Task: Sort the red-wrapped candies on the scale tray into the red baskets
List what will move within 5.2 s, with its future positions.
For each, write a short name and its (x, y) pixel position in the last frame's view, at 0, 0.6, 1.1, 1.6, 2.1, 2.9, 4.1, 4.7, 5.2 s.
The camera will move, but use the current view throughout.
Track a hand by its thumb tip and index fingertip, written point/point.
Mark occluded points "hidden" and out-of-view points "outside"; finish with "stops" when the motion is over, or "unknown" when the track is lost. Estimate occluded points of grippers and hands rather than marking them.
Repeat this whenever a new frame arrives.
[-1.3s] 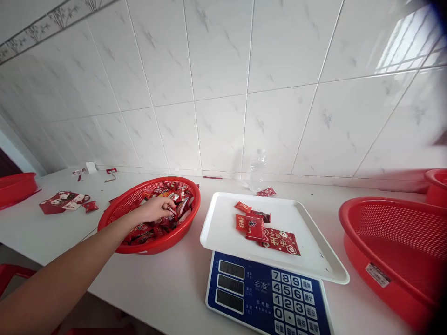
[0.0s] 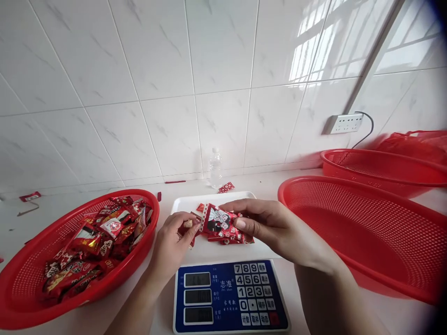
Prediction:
red candy packet with wedding couple picture: (219, 221) (221, 237) (223, 238) (216, 248) (213, 227) (196, 230) hidden hidden hidden
large flat red packet with gold print: (239, 238) hidden hidden hidden hidden (238, 230) (195, 235) stops
square red snack packet with cream back: (214, 227) (214, 227) (214, 227) (214, 227) (214, 227) (214, 227) (196, 224) stops
left hand: (198, 223)/(197, 221) (212, 238)/(217, 243) (211, 227)/(217, 254) (209, 234)/(218, 235) (207, 225)/(217, 229) (195, 227)/(198, 236) (198, 242)/(205, 211) (201, 240)/(207, 210) (197, 245)/(205, 216)
right hand: (230, 220)/(216, 216) (229, 231)/(216, 223) (230, 207)/(241, 230) (215, 232)/(231, 255) (218, 220)/(221, 240) (245, 235)/(239, 225) (224, 226)/(216, 223) (239, 215)/(233, 202) (264, 199)/(256, 197)

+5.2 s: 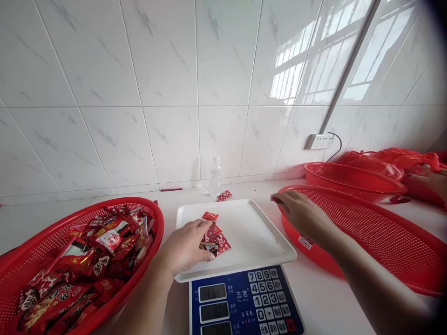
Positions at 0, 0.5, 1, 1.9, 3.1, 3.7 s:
large flat red packet with gold print: (217, 242) (214, 238) (277, 212) (335, 235) stops
square red snack packet with cream back: (209, 233) (210, 233) (216, 232) (235, 229) (311, 220) (311, 220)
left hand: (211, 256)/(215, 225) (211, 243)/(217, 224) (204, 222)/(205, 229) (240, 231)/(233, 214) (191, 195)/(185, 182) (210, 211)/(211, 206)
right hand: (270, 206)/(261, 205) (225, 258)/(211, 243) (286, 216)/(272, 214) (244, 236)/(239, 246) (242, 226)/(239, 209) (214, 210)/(209, 209)

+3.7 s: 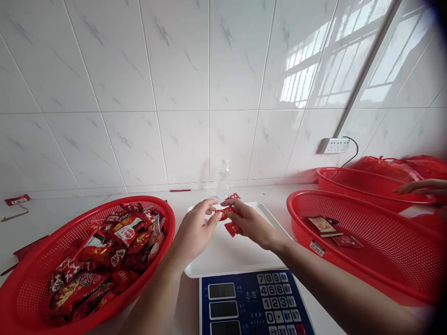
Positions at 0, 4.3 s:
left hand: (222, 211)/(222, 205) (163, 220)/(156, 221)
right hand: (225, 210)/(219, 209) (267, 270)/(244, 243)

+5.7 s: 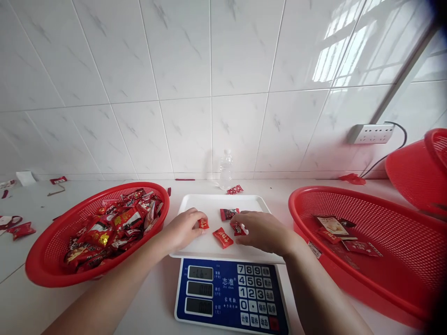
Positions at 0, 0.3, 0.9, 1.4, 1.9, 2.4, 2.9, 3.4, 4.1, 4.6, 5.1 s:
orange-red candy with gold lettering: (203, 223) (209, 218) (226, 223) (247, 196) (231, 205) (227, 211) (223, 218) hidden hidden hidden (219, 224)
orange-red candy with gold lettering: (223, 237) (223, 237) (223, 237) (227, 242) (215, 232) (219, 242) (220, 238) stops
puffy red candy with gold pattern: hidden hidden hidden hidden hidden hidden hidden hidden (134, 213) (224, 208) (236, 192)
left hand: (205, 229)/(209, 225) (210, 216)/(213, 214) (230, 222)/(224, 217) (223, 244)/(235, 242) (216, 222)/(218, 222) (219, 227)/(213, 228) (146, 209)/(147, 213) unknown
right hand: (239, 236)/(233, 231) (240, 216)/(236, 224) (216, 234)/(225, 243) (240, 193)/(252, 216) (229, 205)/(242, 221) (206, 235)/(219, 248) (214, 217)/(233, 233) (214, 222)/(232, 233) (219, 222)/(216, 222) (221, 215)/(219, 218) (238, 195)/(237, 205)

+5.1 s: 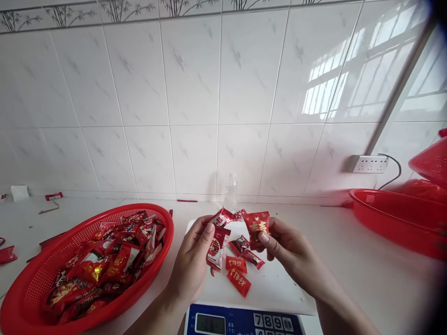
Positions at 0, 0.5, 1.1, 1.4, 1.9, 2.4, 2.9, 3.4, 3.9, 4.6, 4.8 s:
puffy red candy with gold pattern: (257, 228) (259, 238) (262, 252) (262, 252) (262, 252) (262, 252) (262, 252) hidden hidden hidden hidden
red and white packet with round logo: (217, 247) (228, 257) (227, 237) (227, 248) (209, 254) (215, 260) (225, 250) (224, 255) (216, 244) (225, 251) (223, 243)
small red candy with white label: (223, 218) (242, 240) (262, 232) (255, 248) (242, 260) (248, 268) (272, 240) (259, 247) (256, 255) (255, 256) hidden
left hand: (216, 221)/(223, 221) (234, 239)/(239, 244) (234, 242)/(233, 224) (240, 250)/(242, 238) (228, 252)/(211, 237) (235, 259)/(222, 241) (229, 250)/(238, 238) (230, 248)/(223, 233) (217, 232)/(222, 233) (230, 247)/(218, 211) (220, 246)/(220, 212)
right hand: (257, 230)/(254, 240) (247, 242)/(241, 242) (264, 226)/(266, 250) (257, 245)/(260, 267) (246, 274)/(241, 283) (249, 286)/(244, 290) (267, 239)/(267, 257) (249, 249)/(253, 261) (249, 257)/(265, 276) (252, 254)/(260, 271) (259, 247)/(252, 254)

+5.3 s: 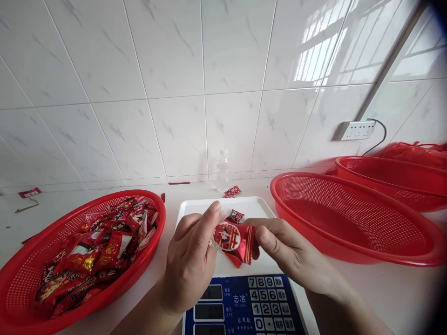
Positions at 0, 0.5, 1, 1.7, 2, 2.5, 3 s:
orange-red candy with gold lettering: (235, 259) (235, 259) (235, 259) (234, 255) (262, 231) (303, 198) (325, 229)
red and white packet with round logo: (233, 239) (234, 232) (212, 238) (218, 250) stops
left hand: (207, 227)/(222, 201) (220, 231)/(215, 193) (207, 229)/(210, 228) (219, 237)/(223, 239) (217, 236)/(222, 230) (215, 235)/(220, 228) (209, 231)/(216, 222)
right hand: (249, 233)/(244, 263) (237, 229)/(246, 249) (248, 221)/(245, 221) (235, 257)/(228, 226) (239, 233)/(233, 228) (307, 194)/(305, 197) (239, 227)/(234, 209)

